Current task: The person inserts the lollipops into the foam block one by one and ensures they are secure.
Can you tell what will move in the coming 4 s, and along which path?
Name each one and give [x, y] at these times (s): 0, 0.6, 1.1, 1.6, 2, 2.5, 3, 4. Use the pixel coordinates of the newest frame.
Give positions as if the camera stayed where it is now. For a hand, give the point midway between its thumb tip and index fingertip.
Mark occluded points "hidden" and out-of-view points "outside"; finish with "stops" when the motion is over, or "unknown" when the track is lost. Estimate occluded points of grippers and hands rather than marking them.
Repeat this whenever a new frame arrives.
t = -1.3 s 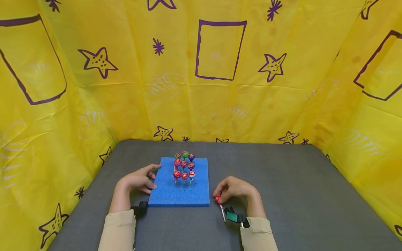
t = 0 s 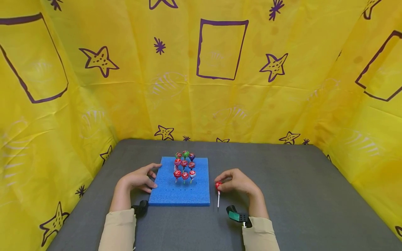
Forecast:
red-wrapped lollipop: [218, 186] [215, 179] [212, 172] [207, 170] [205, 169] [203, 171] [200, 172] hidden
right hand: [215, 186] [211, 180] [207, 172] [203, 171] [201, 170] [199, 172] [195, 172] unknown

